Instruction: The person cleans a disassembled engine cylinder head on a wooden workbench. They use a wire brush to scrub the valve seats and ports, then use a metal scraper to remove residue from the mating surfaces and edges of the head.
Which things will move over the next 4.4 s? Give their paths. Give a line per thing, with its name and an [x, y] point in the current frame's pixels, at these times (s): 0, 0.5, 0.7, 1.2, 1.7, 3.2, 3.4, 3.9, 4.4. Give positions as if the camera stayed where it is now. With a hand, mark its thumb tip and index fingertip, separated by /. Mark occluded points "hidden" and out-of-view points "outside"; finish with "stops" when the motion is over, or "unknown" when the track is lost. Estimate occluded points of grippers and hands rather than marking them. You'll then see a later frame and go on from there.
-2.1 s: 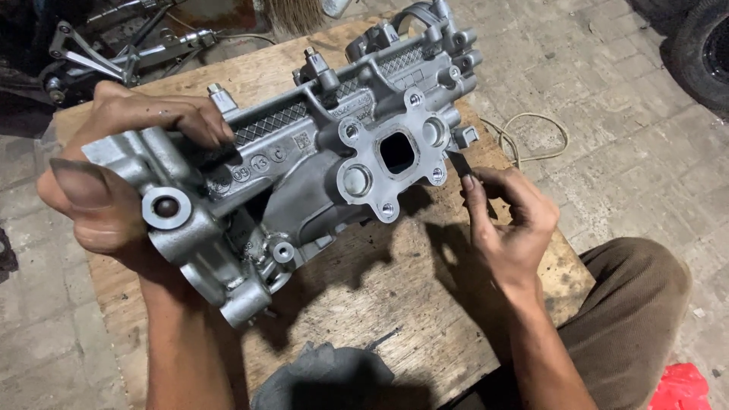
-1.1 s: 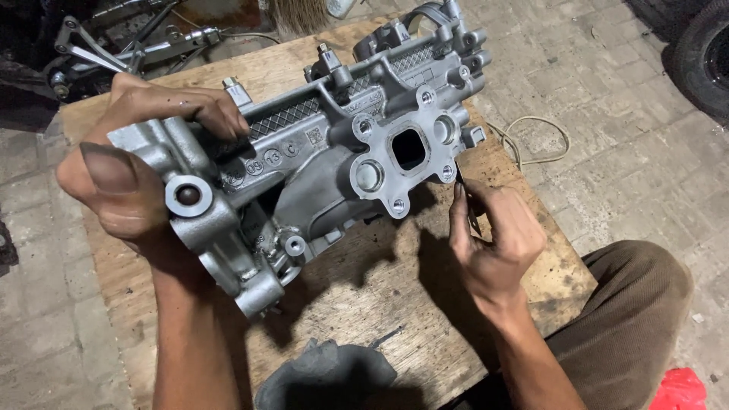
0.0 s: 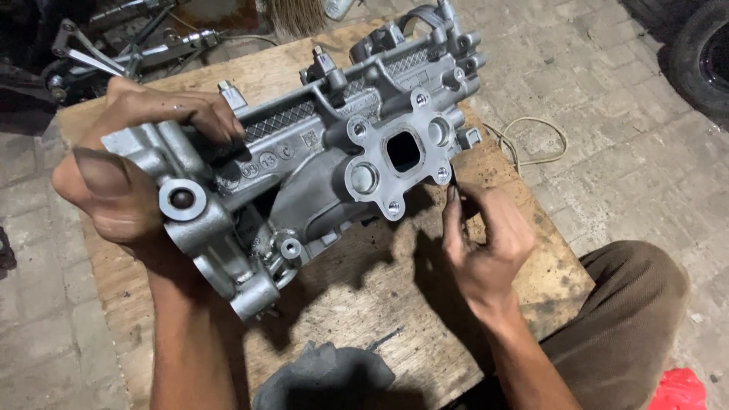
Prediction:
silver aluminum cylinder head: [314, 162] [314, 165] [314, 170] [309, 169] [304, 171] [314, 167] [319, 164] [318, 164] [333, 176]
thin metal scraper blade: [457, 188] [459, 192] [458, 195] [430, 228] [381, 353] [453, 185] [464, 161] [443, 210] [420, 263]
left hand: [124, 131]/[204, 110] [91, 168]/[203, 114] [88, 181]/[201, 122] [68, 180]/[203, 123] [86, 182]/[201, 123] [63, 172]/[190, 117] [69, 167]/[197, 115] [47, 175]/[193, 117] [141, 210]/[231, 138]
right hand: [452, 200]/[454, 190] [452, 201]/[453, 194] [451, 202]/[455, 194] [426, 237]/[426, 233] [413, 364]/[405, 359] [452, 185]/[458, 176] [452, 166]/[466, 162] [449, 165]/[459, 167] [436, 271]/[439, 258]

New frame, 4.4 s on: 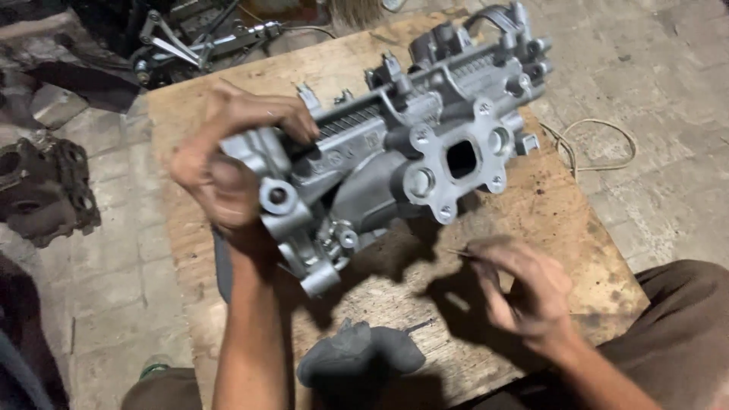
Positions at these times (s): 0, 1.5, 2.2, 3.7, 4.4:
silver aluminum cylinder head: [390, 157] [400, 164] [399, 164] [401, 164] [404, 161]
thin metal scraper blade: [460, 253] [354, 233] stops
left hand: [231, 175]/[299, 119] [272, 215]/[333, 153] [274, 208]/[331, 160] [272, 215]/[332, 160] [271, 211]/[329, 155]
right hand: [476, 262]/[480, 250] [370, 256]/[368, 228] [370, 258]/[363, 233] stops

